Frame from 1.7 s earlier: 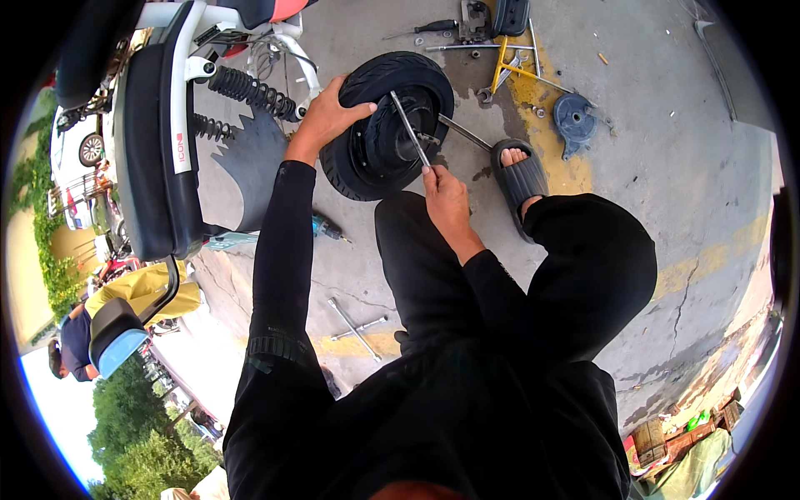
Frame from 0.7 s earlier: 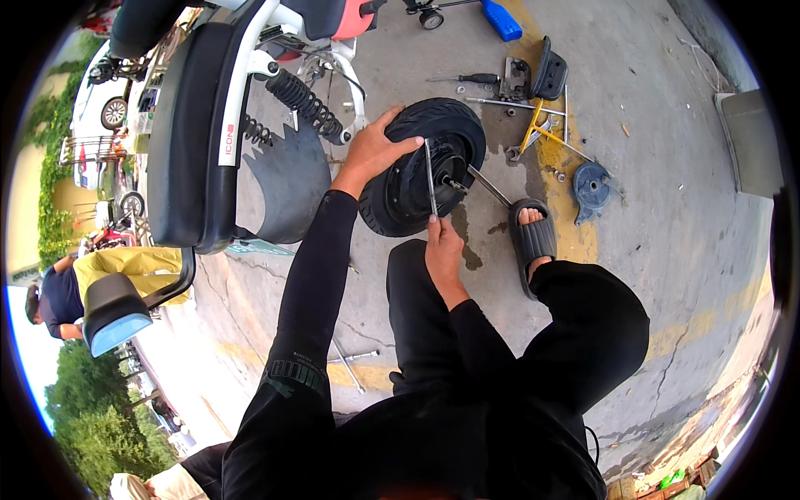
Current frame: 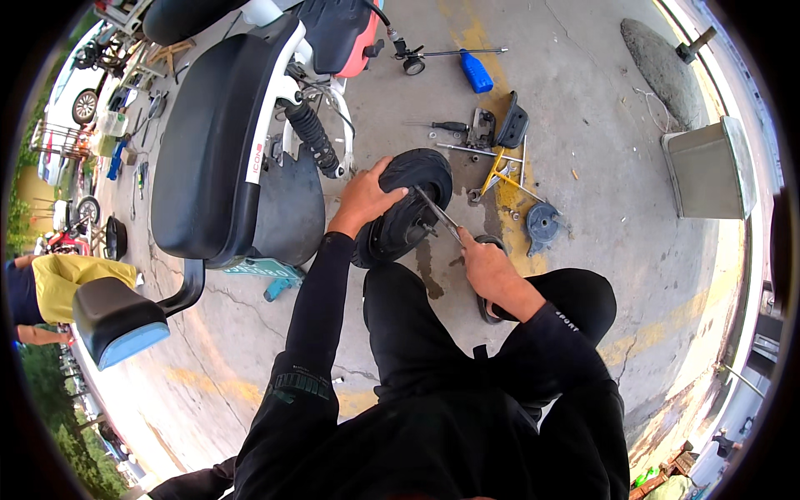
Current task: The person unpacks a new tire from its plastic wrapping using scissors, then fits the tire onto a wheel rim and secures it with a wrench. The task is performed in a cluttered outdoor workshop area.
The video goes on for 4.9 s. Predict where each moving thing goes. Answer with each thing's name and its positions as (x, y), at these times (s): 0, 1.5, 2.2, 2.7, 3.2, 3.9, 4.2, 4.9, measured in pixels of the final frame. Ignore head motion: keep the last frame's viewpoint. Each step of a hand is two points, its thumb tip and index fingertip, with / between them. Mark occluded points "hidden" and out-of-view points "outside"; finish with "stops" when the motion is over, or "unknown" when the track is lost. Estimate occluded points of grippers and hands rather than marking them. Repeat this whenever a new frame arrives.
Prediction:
long metal tire lever: (440, 214) (452, 267) (412, 263) (443, 264) (404, 216) (400, 206) (416, 209) (428, 153)
left hand: (400, 191)/(388, 156) (395, 189)/(371, 171) (391, 190)/(360, 187) (385, 186)/(359, 166) (401, 153)/(374, 139) (402, 155)/(381, 139) (405, 158)/(380, 143) (395, 183)/(375, 162)
right hand: (464, 258)/(461, 232) (498, 297)/(492, 280) (445, 303)/(444, 290) (453, 314)/(453, 315) (403, 256)/(392, 265) (396, 241)/(390, 253) (422, 247)/(420, 246) (442, 124)/(467, 111)

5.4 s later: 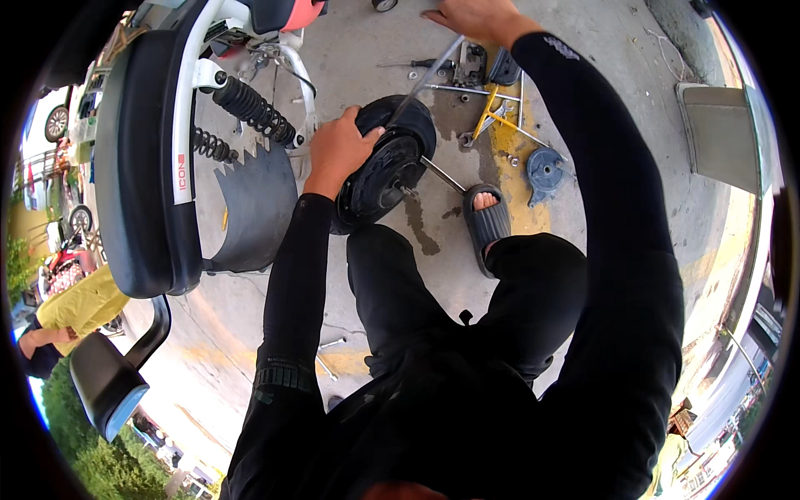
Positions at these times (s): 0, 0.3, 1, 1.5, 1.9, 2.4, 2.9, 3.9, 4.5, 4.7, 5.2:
black scooter wheel with tire: (385, 162) (397, 158) (398, 157) (398, 157) (403, 162) (405, 147) (402, 154) (402, 157) stops
long metal tire lever: (425, 80) (476, 152) (416, 160) (403, 153) (446, 171) (442, 67) (476, 170) (431, 164) stops
left hand: (380, 129)/(358, 110) (400, 118)/(374, 97) (405, 114)/(376, 91) (398, 114)/(371, 90) (406, 123)/(379, 99) (399, 127)/(375, 108) (404, 116)/(376, 97) stops
right hand: (434, 17)/(459, 16) (509, 161)/(518, 191) (410, 179)/(401, 196) (386, 183)/(379, 194) (447, 211)/(455, 229) (445, 6)/outside (496, 206)/(508, 217) (421, 183)/(410, 194) (428, 181)/(419, 196) stops

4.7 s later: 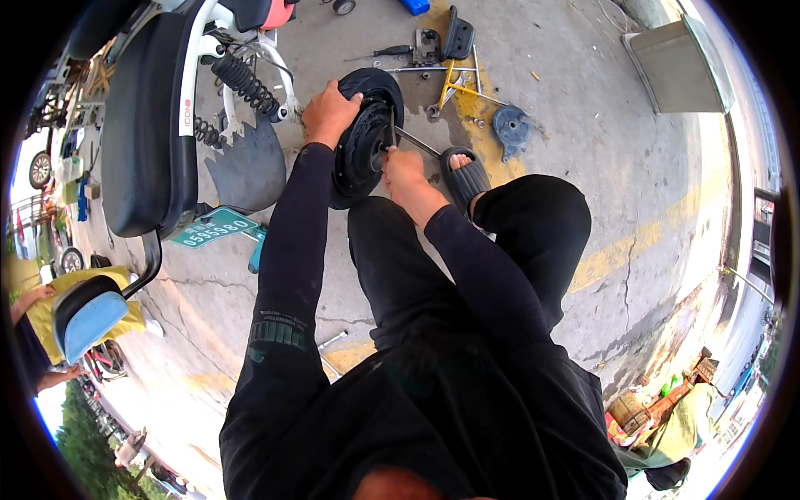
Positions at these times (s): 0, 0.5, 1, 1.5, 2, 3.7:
long metal tire lever: (392, 129) (389, 126) (388, 130) (393, 127) (382, 126) (464, 134)
left hand: (358, 97)/(332, 85) (355, 94)/(330, 83) (355, 99)/(331, 87) (360, 88)/(335, 77) (360, 92)/(334, 80) (347, 107)/(321, 100)
right hand: (390, 147)/(384, 161) (390, 143)/(383, 156) (383, 154)/(380, 167) (397, 145)/(391, 161) (367, 144)/(369, 157) (485, 157)/(500, 156)

